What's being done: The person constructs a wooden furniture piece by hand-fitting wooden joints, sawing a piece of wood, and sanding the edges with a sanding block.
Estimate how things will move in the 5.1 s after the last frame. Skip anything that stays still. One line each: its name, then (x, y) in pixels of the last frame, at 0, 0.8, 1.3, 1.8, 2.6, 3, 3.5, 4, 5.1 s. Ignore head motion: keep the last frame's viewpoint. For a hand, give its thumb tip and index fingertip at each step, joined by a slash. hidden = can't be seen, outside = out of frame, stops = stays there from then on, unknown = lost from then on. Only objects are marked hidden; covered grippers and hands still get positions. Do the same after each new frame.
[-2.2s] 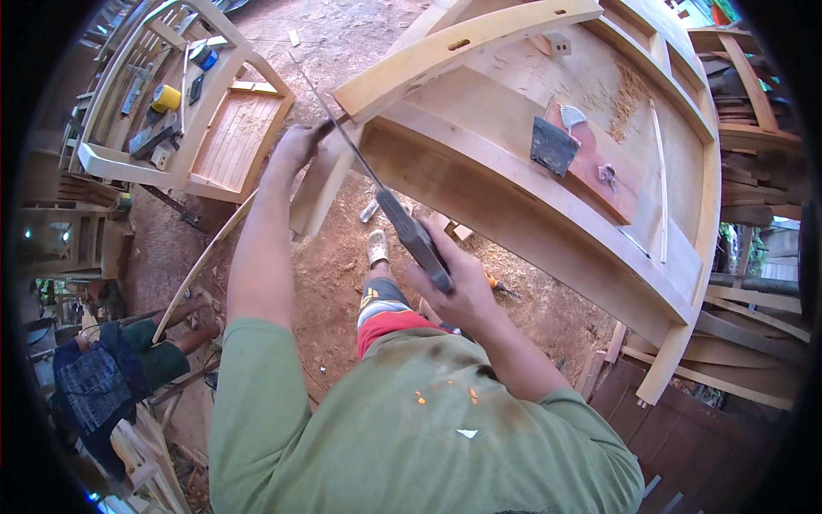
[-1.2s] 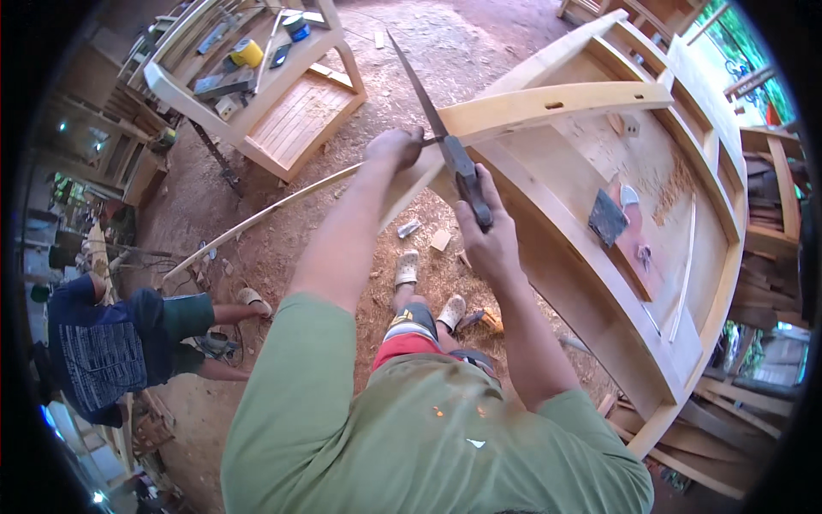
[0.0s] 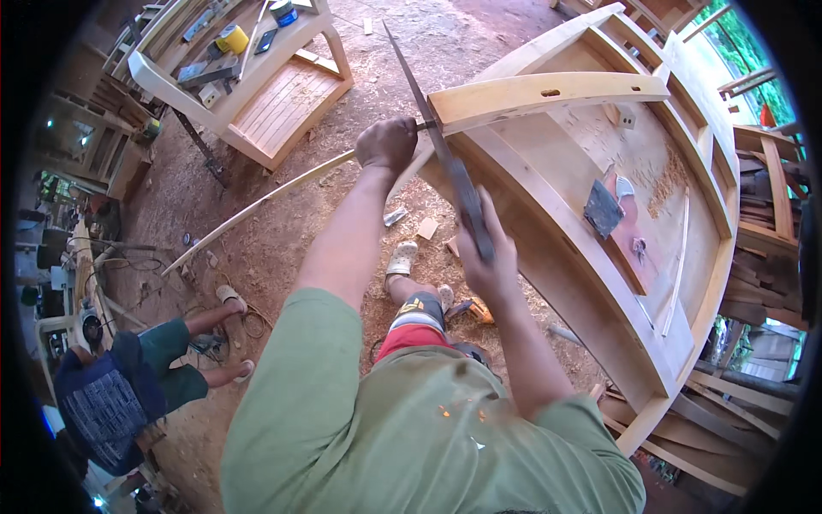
hand saw with dark handle: (441, 144) (440, 138) (439, 138) (438, 138) (662, 248) (684, 331) (675, 332) (685, 315) (685, 315)
long thin wooden strip: (280, 191) (294, 186) (293, 187) (303, 191) (344, 161) (348, 141) (353, 118) (412, 126) (389, 126)
left hand: (407, 118)/(401, 136) (406, 119)/(400, 132) (409, 119)/(408, 137) (420, 133)/(411, 140) (394, 106)/(384, 137) (417, 111)/(409, 119) (370, 132)/(362, 136) (401, 137)/(405, 129) (405, 118)/(401, 124)
right hand: (465, 236)/(483, 194) (467, 234)/(488, 194) (467, 236)/(487, 199) (465, 236)/(485, 194) (644, 359)/(626, 333) (675, 375)/(671, 354) (657, 382)/(649, 379) (604, 222)/(596, 225) (501, 192)/(495, 203)

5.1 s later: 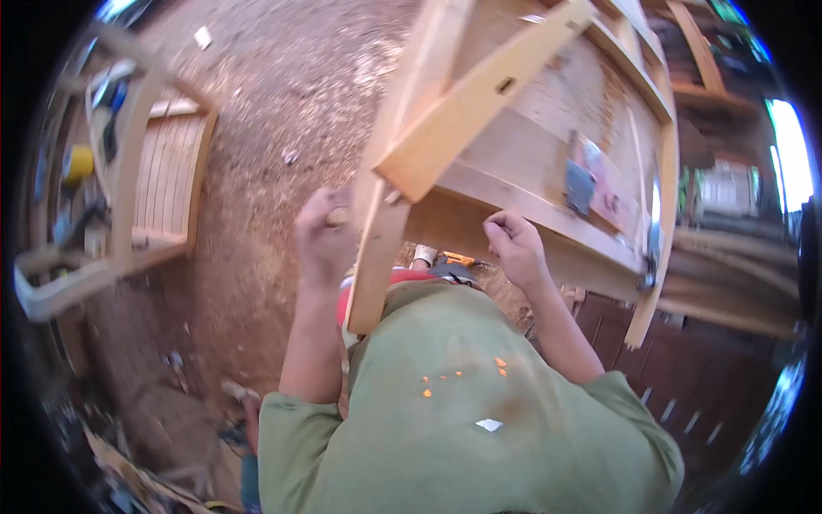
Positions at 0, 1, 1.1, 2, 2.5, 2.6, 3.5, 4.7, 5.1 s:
long thin wooden strip: (339, 216) (465, 70) (455, 78) (468, 119) (459, 105) (456, 100) (459, 105) stops
flat dark gray scraper: (579, 186) (589, 213) (600, 229) (516, 229) (526, 236) (526, 236) (531, 235) (523, 228) (528, 225)
left hand: (353, 198)/(351, 204) (474, 137)/(456, 119) (479, 114)/(456, 93) (485, 91)/(465, 82) (470, 75)/(456, 77) (465, 78)/(454, 81) (457, 74)/(450, 76) (460, 61)/(450, 53) (458, 64)/(453, 64)
right hand: (487, 223)/(485, 235) (590, 225)/(593, 212) (609, 237)/(612, 226) (528, 251)/(518, 232) (511, 275)/(517, 244) (513, 274)/(518, 244) (529, 262)/(528, 234) (540, 250)/(520, 234) (548, 246)/(529, 229)

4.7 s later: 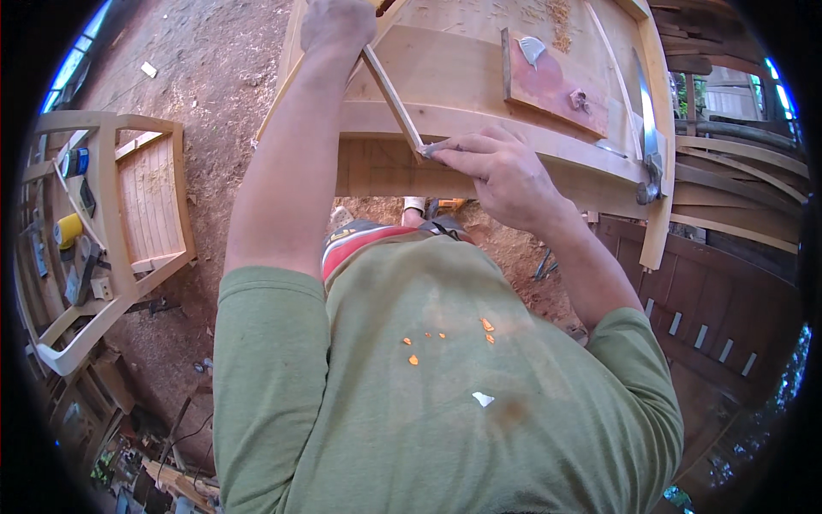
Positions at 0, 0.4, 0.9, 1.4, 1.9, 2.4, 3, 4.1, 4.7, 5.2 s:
flat dark gray scraper: (439, 150) (443, 144) (456, 154) (453, 151) (447, 146) (442, 138) (452, 155) (439, 148) (447, 146) (446, 151)
left hand: (343, 3)/outside (344, 6)/(342, 7) (345, 9)/(347, 19) (343, 13)/(343, 19) (345, 8)/(345, 16) (343, 1)/(342, 9) outside/(339, 9) (335, 13)/(330, 21) (335, 7)/(333, 15) (334, 5)/(333, 13)
right hand: (474, 171)/(442, 158) (483, 164)/(450, 150) (450, 216)/(449, 168) (462, 204)/(447, 166) (446, 216)/(438, 166) (475, 161)/(439, 147) (455, 216)/(452, 168) (463, 162)/(442, 146) (477, 176)/(448, 156) (465, 191)/(435, 172)

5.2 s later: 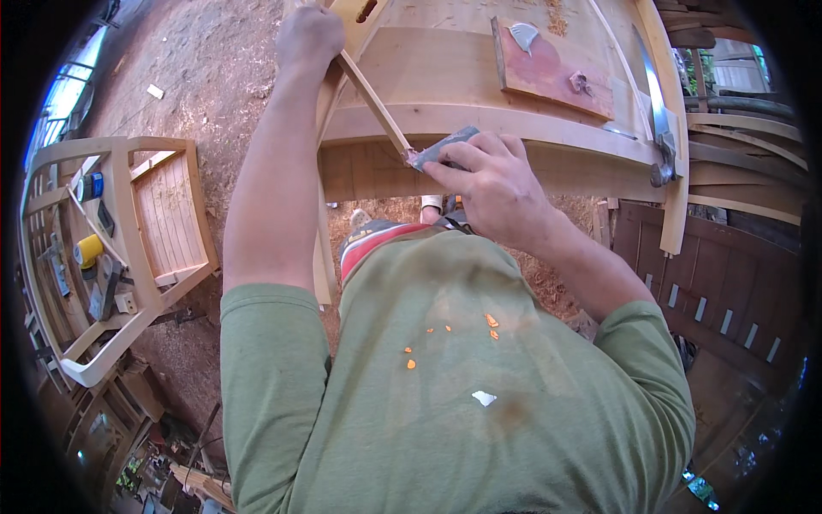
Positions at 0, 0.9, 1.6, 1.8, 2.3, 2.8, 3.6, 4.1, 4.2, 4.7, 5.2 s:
long thin wooden strip: (342, 57) (331, 57) (318, 45) (317, 44) (317, 45) (313, 45) (313, 46) (311, 45) stops
flat dark gray scraper: (442, 148) (435, 156) (436, 152) (440, 151) (436, 146) (430, 158) (432, 146) (433, 151) (437, 153) (432, 162) (420, 150)
left hand: (320, 15)/(320, 23) (318, 10)/(314, 20) (313, 11)/(306, 24) (313, 12)/(307, 23) (312, 13)/(309, 24) (312, 14)/(303, 29) (310, 12)/(303, 29) (309, 11)/(303, 28) (309, 11)/(301, 28) (307, 16)/(294, 32) (304, 18)/(297, 36)
right hand: (464, 187)/(432, 170) (451, 180)/(427, 166) (452, 187)/(429, 168) (465, 178)/(438, 162) (451, 185)/(423, 172) (446, 171)/(426, 158) (459, 164)/(433, 146) (456, 179)/(425, 168) (456, 184)/(426, 173) (453, 176)/(439, 162) (436, 185)/(417, 165)

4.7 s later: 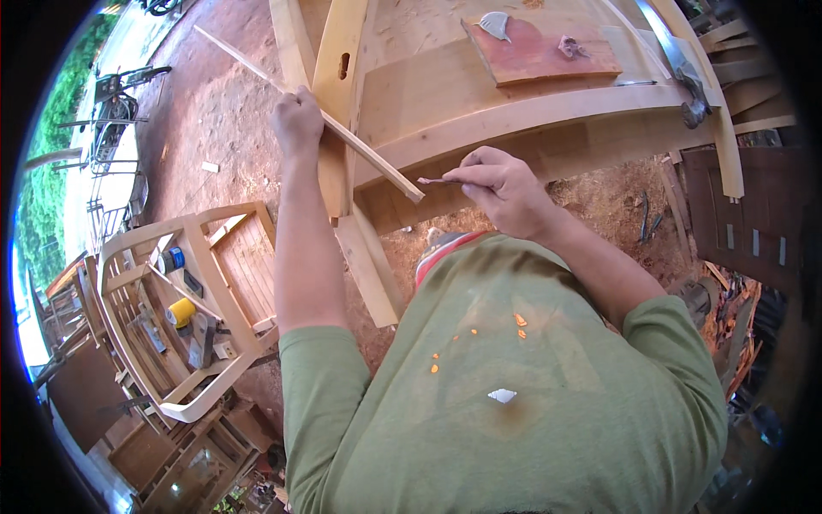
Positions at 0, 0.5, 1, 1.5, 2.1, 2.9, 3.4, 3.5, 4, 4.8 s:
long thin wooden strip: (315, 111) (313, 108) (329, 111) (335, 107) (330, 109) (328, 112) (327, 109) (329, 109) (333, 111) (325, 115)
flat dark gray scraper: (446, 181) (433, 174) (458, 161) (423, 172) (448, 175) (431, 178) (454, 176) (439, 171) (445, 176) (451, 175)
right hand: (469, 188)/(451, 179) (458, 200)/(433, 189) (480, 191)/(453, 178) (456, 185)/(431, 179) (478, 199)/(447, 183) (461, 198)/(434, 191) (471, 208)/(452, 185) (471, 191)/(444, 177) (478, 205)/(443, 189) (483, 181)/(454, 172)

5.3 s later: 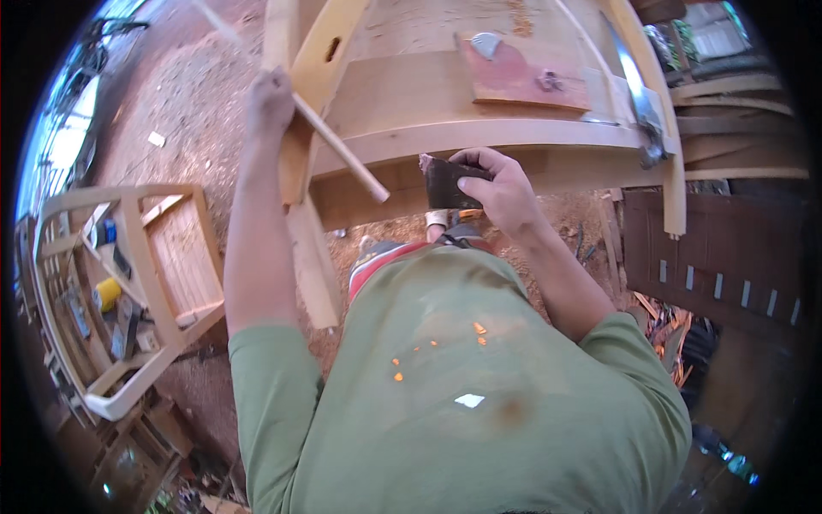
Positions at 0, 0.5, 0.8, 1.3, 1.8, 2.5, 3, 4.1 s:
flat dark gray scraper: (453, 184) (566, 88) (562, 93) (522, 113) (388, 183) (392, 178) (409, 183) (394, 181)
right hand: (464, 186)/(449, 166) (572, 92)/(556, 78) (573, 97)/(557, 84) (527, 117)/(505, 101) (421, 191)/(391, 188) (431, 180)/(392, 177) (437, 205)/(409, 203) (419, 210)/(390, 200)

